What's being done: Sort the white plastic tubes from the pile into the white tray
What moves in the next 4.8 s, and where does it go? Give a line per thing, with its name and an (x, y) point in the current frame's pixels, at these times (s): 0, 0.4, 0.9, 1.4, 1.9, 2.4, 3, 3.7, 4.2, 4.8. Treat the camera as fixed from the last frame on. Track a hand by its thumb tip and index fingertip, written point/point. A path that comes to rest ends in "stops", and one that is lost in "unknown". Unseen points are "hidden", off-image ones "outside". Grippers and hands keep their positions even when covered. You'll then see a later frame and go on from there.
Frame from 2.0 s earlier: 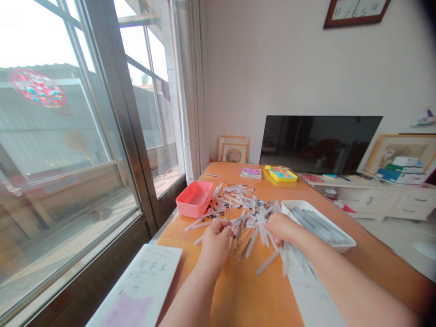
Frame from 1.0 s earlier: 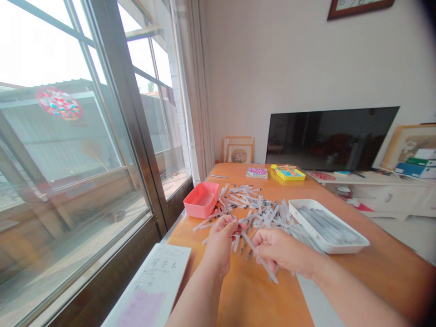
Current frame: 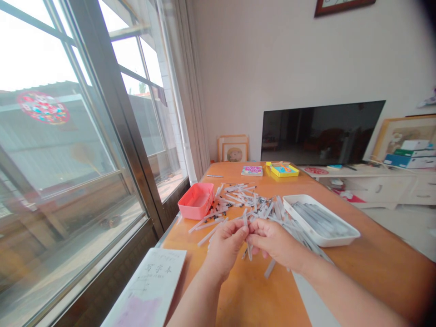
translucent white pen tube: (248, 237) (232, 230) (229, 229) (227, 228) (225, 228) (226, 228) (236, 229) (254, 239) (257, 240) (258, 241)
left hand: (250, 228)/(254, 230) (238, 218)/(240, 222) (235, 219)/(236, 223) (233, 219)/(234, 222) (231, 219)/(233, 223) (230, 222)/(234, 225) (242, 226)/(243, 231) (260, 241)/(263, 245) (263, 242)/(265, 248) (264, 241)/(265, 250)
right hand: (247, 237)/(246, 237) (270, 217)/(267, 215) (262, 223)/(259, 223) (257, 223)/(254, 223) (250, 208)/(247, 208) (237, 206)/(239, 203) (257, 213)/(254, 214) (268, 229)/(266, 230) (267, 232)/(266, 232) (266, 236)/(265, 236)

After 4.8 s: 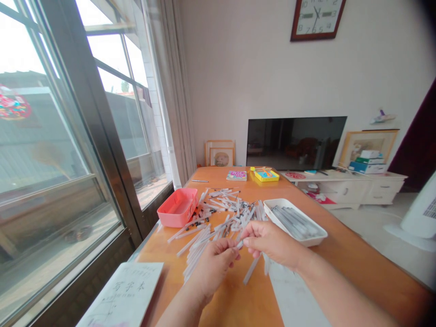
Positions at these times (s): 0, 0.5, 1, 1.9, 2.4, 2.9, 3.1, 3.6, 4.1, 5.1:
translucent white pen tube: (236, 248) (239, 250) (238, 250) (238, 250) (237, 231) (229, 232) (231, 232) (232, 232) (232, 233) (253, 227)
left hand: (242, 248)/(243, 257) (246, 249)/(245, 263) (244, 249)/(243, 262) (242, 250)/(242, 260) (226, 234)/(219, 227) (218, 227)/(221, 229) (217, 228)/(220, 228) (219, 227)/(222, 225) (219, 228)/(223, 226) (204, 233)/(204, 231)
right hand: (245, 242)/(243, 243) (242, 239)/(251, 252) (241, 237)/(250, 250) (242, 237)/(253, 249) (246, 223)/(252, 238) (243, 224)/(246, 242) (245, 222)/(246, 240) (243, 223)/(247, 240) (244, 225)/(249, 241) (250, 225)/(249, 230)

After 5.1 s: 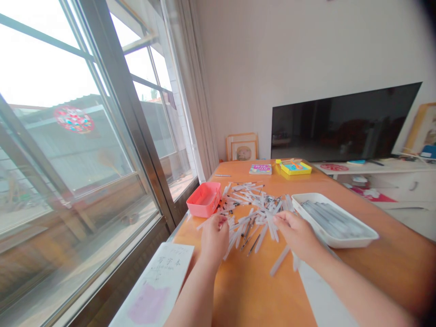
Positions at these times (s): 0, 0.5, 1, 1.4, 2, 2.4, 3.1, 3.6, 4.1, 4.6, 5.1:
translucent white pen tube: (279, 221) (287, 218) (287, 216) (286, 216) (257, 221) (254, 226) (252, 227) (251, 229) (252, 230) (248, 224) (259, 223)
left hand: (228, 223)/(228, 221) (253, 224)/(257, 225) (259, 221)/(258, 221) (257, 223)/(257, 221) (238, 215)/(238, 219) (233, 215)/(236, 218) (238, 215)/(241, 220) (238, 214)/(240, 216) (240, 214)/(243, 217) (230, 213)/(237, 211) (243, 216)/(240, 211)
right hand: (275, 218)/(274, 223) (282, 214)/(280, 218) (281, 213)/(279, 218) (280, 213)/(279, 219) (273, 223)/(265, 224) (269, 227)/(261, 228) (262, 231)/(256, 229) (258, 236)/(251, 234) (258, 235)/(253, 236) (261, 231)/(257, 235) (272, 229)/(273, 235)

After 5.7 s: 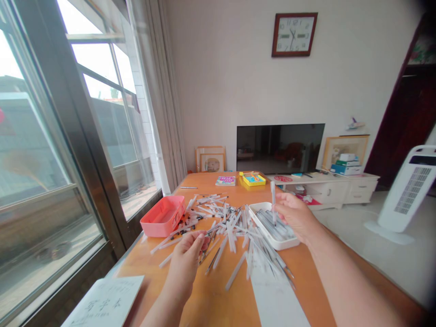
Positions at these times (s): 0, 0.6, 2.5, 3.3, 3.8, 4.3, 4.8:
left hand: (206, 233)/(208, 235) (207, 233)/(208, 237) (211, 236)/(210, 241) (207, 235)/(208, 239) (196, 232)/(198, 237) (191, 233)/(193, 237) (193, 234)/(195, 238)
right hand: (271, 206)/(273, 200) (283, 207)/(281, 203) (266, 222)/(270, 215) (277, 217)/(273, 211) (278, 226)/(273, 219) (241, 240)/(242, 244) (232, 246)/(234, 249)

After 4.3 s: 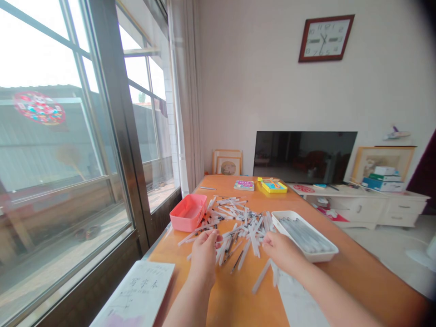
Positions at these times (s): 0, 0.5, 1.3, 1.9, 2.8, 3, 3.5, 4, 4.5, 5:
translucent white pen tube: (254, 243) (251, 238) (226, 237) (206, 233) (201, 233) (208, 233) (214, 236) (225, 241) (242, 250) (220, 236)
thin pen refill: hidden hidden hidden hidden (225, 234) (231, 233) (231, 242) hidden hidden hidden
left hand: (220, 229)/(220, 233) (223, 231)/(222, 234) (229, 230)/(227, 239) (212, 228)/(209, 234) (203, 229)/(202, 232) (207, 231)/(208, 233) (212, 234)/(213, 236) (227, 237)/(226, 243) (239, 246)/(240, 250) (217, 236)/(216, 236)
right hand: (266, 244)/(267, 249) (256, 249)/(258, 252) (248, 243)/(250, 251) (237, 270)/(232, 269) (235, 238)/(232, 238) (239, 236)/(237, 239) (242, 248)/(236, 250) (247, 250)/(245, 254) (263, 212)/(256, 215) (255, 225)/(252, 226)

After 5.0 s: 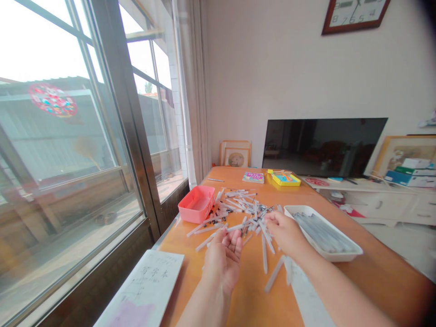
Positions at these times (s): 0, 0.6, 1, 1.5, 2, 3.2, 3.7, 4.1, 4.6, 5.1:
right hand: (267, 220)/(263, 220) (263, 224)/(261, 228) (260, 226)/(259, 226) (258, 227)/(259, 227) (264, 229)/(265, 229) (255, 235)/(255, 234) (254, 236)/(253, 237) (253, 237)/(253, 238) (252, 234)/(252, 236) (253, 229)/(254, 239)

